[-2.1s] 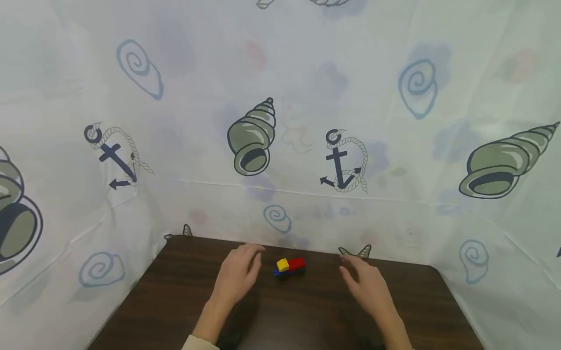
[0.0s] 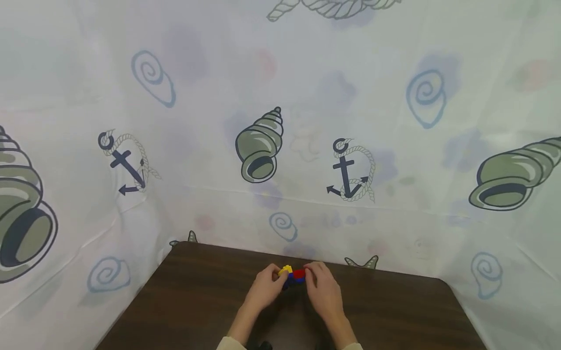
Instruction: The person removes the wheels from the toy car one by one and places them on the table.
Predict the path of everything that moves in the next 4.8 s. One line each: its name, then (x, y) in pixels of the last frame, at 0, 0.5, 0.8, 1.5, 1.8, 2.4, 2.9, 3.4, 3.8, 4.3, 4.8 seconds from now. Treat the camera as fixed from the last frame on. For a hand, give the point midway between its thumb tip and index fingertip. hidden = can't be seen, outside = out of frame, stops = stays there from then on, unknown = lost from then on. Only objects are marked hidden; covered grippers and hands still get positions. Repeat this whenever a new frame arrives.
blue, red and yellow toy car: (293, 276) (292, 279) (287, 278) (286, 276) (280, 280) (273, 272) (273, 280) (274, 281) (278, 278) stops
left hand: (279, 273) (280, 271) (279, 270) (274, 259) (267, 260) (266, 262) (264, 260) (267, 261) (270, 259) stops
right hand: (296, 268) (282, 278) (278, 279) (283, 260) (273, 261) (270, 263) (271, 263) (273, 262) (279, 261) (281, 260) (283, 253)

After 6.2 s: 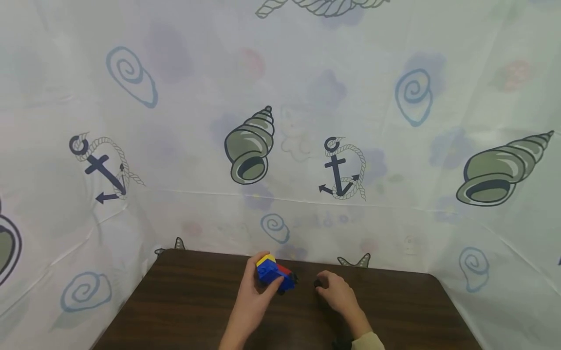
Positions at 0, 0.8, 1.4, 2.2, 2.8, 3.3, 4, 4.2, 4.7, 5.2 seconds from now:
blue, red and yellow toy car: (274, 273) (276, 271) (278, 274) (284, 276) (281, 281) (276, 283) (272, 286) stops
left hand: (270, 262) (271, 260) (272, 264) (281, 265) (270, 262) (265, 263) (262, 265) stops
right hand: (309, 283) (305, 286) (302, 268) (294, 282) (284, 287) stops

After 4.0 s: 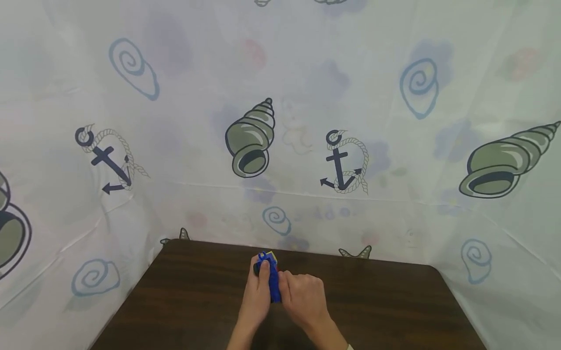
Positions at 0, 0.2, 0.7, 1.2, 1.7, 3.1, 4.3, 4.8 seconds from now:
blue, red and yellow toy car: (271, 277) (271, 276) (272, 276) (270, 276) (267, 275) (270, 257) (277, 270) (276, 275)
small black toy wheel: hidden hidden hidden hidden hidden (327, 267) (330, 282) (328, 281)
left hand: (262, 257) (262, 257) (262, 257) (259, 258) (253, 257) (264, 257) (271, 264) (272, 266)
right hand: (277, 282) (278, 280) (281, 279) (280, 279) (276, 278) (317, 265) (322, 282) (320, 280)

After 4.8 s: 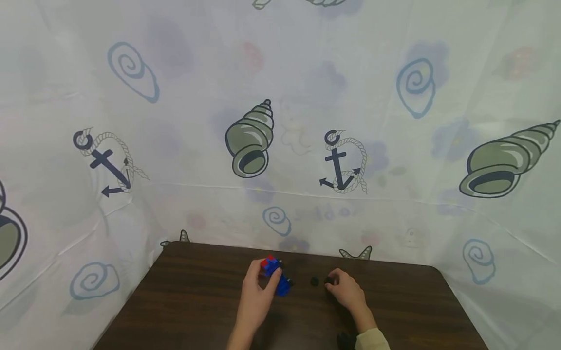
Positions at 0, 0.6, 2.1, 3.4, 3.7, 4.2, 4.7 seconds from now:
blue, red and yellow toy car: (276, 275) (276, 285) (281, 280) (277, 283) (279, 274) (287, 279) (288, 281)
small black toy wheel: hidden hidden hidden (299, 262) (307, 261) (325, 268) (345, 280)
left hand: (272, 266) (268, 268) (278, 274) (273, 270) (277, 264) (283, 270) (284, 272)
right hand: (320, 280) (320, 269) (285, 275) (289, 261) (297, 261) (316, 267) (336, 277)

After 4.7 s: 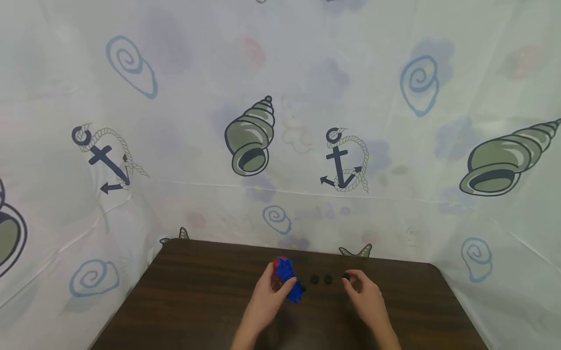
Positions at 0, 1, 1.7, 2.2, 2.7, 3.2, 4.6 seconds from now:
blue, red and yellow toy car: (288, 278) (289, 279) (290, 280) (295, 282) (296, 276) (284, 267) (287, 271)
left hand: (285, 269) (286, 273) (287, 272) (291, 273) (293, 268) (278, 267) (277, 257)
right hand: (336, 274) (332, 279) (333, 278) (326, 272) (298, 286) (286, 284) (295, 277)

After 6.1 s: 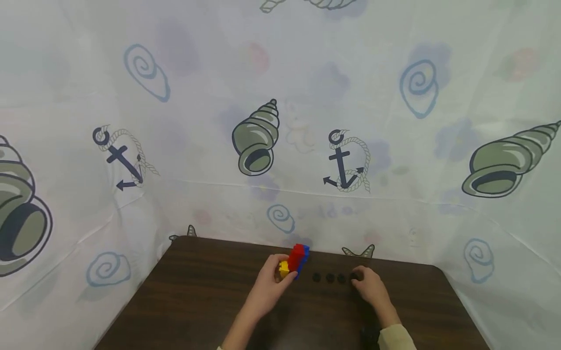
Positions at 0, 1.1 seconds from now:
right hand: (345, 276) (291, 261)

